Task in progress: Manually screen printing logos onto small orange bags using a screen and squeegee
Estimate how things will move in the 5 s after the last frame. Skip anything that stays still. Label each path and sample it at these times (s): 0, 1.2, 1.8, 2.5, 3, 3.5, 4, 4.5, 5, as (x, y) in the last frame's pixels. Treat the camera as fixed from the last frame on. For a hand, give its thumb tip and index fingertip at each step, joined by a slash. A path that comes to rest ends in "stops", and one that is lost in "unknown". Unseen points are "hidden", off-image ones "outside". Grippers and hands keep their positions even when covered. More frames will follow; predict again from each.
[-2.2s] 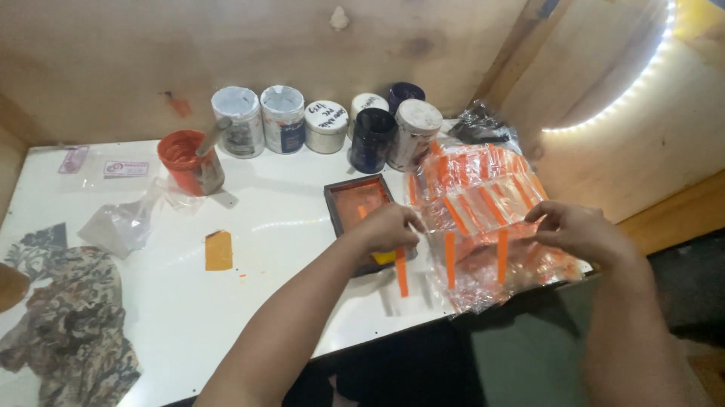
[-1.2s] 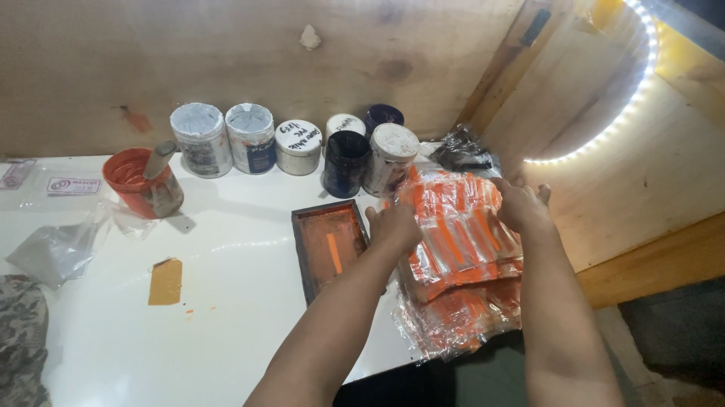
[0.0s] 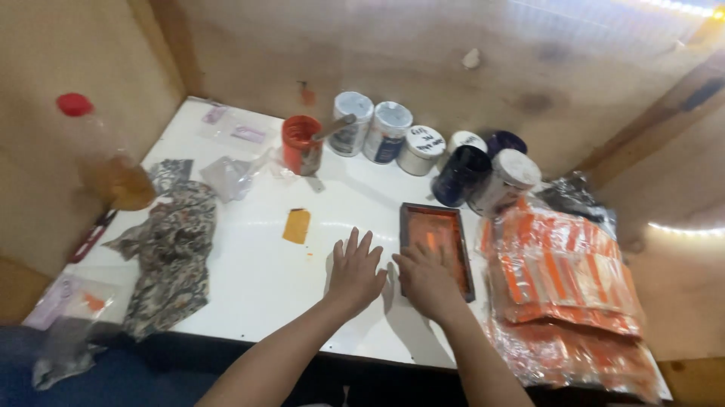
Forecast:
blank clear plastic strip: hidden (261, 210) (333, 276) (326, 300) (205, 309) hidden hidden hidden (289, 214)
patterned cloth rag: (172, 254) (172, 254) (172, 254) (172, 254) (172, 254) (274, 281) (334, 242) (351, 208) (347, 214)
left hand: (382, 270)/(379, 251) (267, 239)/(263, 223) (280, 253)/(251, 217) (309, 292)/(297, 255) (187, 296)/(181, 286) (288, 292)/(289, 274) (344, 247)/(345, 239) (336, 237)/(343, 224) (269, 218)/(269, 205)
right hand: (400, 276)/(393, 258) (271, 229)/(272, 225) (378, 284)/(389, 281) (361, 290)/(355, 284) (202, 280)/(188, 256) (291, 320)/(281, 296) (338, 269)/(342, 253) (347, 226)/(363, 212) (330, 241)/(345, 226)

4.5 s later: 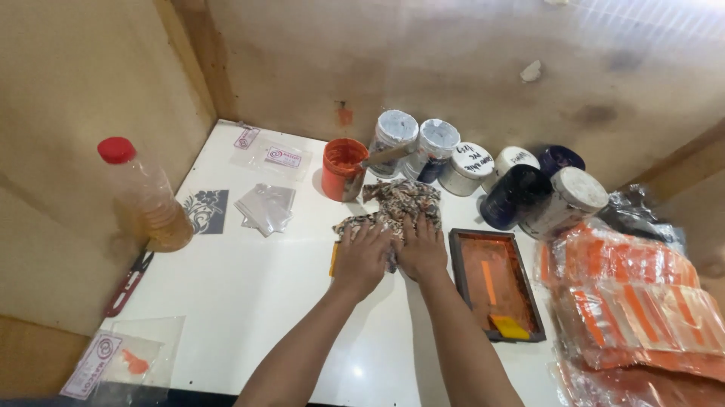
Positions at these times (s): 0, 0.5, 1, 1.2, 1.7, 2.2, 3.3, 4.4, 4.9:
blank clear plastic strip: hidden (330, 218) (329, 212) (318, 204) (322, 212) (355, 248) (391, 268) (394, 280) (391, 278)
patterned cloth rag: (397, 215) (393, 221) (357, 294) (359, 259) (410, 199) (417, 203) stops
left hand: (385, 248)/(390, 233) (313, 224)/(313, 210) (307, 222)/(311, 213) (305, 223)/(313, 214) (309, 225)/(317, 216) (338, 242)/(346, 232) (354, 262)/(340, 239) (382, 274)/(378, 264) (378, 279)/(371, 267)
right hand: (393, 235)/(408, 219) (377, 251)/(390, 234) (335, 347)/(347, 336) (357, 268)/(359, 257) (403, 208)/(424, 183) (352, 288)/(379, 248) (436, 278)/(458, 250) (426, 287)/(420, 282) (415, 289)/(411, 289)

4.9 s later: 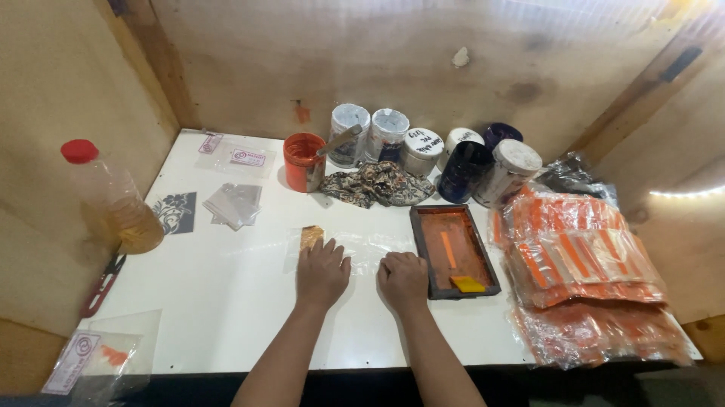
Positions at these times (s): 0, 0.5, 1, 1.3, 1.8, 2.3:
blank clear plastic strip: (357, 251) (352, 252) (352, 253) (349, 253) (357, 244) (392, 260)
dark-framed printing screen: (453, 251) (453, 251) (454, 250) (455, 246) (431, 239) (234, 271)
yellow squeegee: (468, 285) (468, 285) (469, 279) (470, 276) (453, 269) (286, 294)
left hand: (348, 258)/(342, 249) (345, 268)/(342, 246) (407, 294)/(397, 266) (418, 298)/(408, 267) (366, 260)/(364, 242) (251, 254)/(250, 234)
right hand: (384, 265)/(382, 266) (385, 264)/(386, 257) (453, 301)/(448, 287) (434, 289)/(441, 279) (408, 284)/(416, 270) (267, 335)/(262, 335)

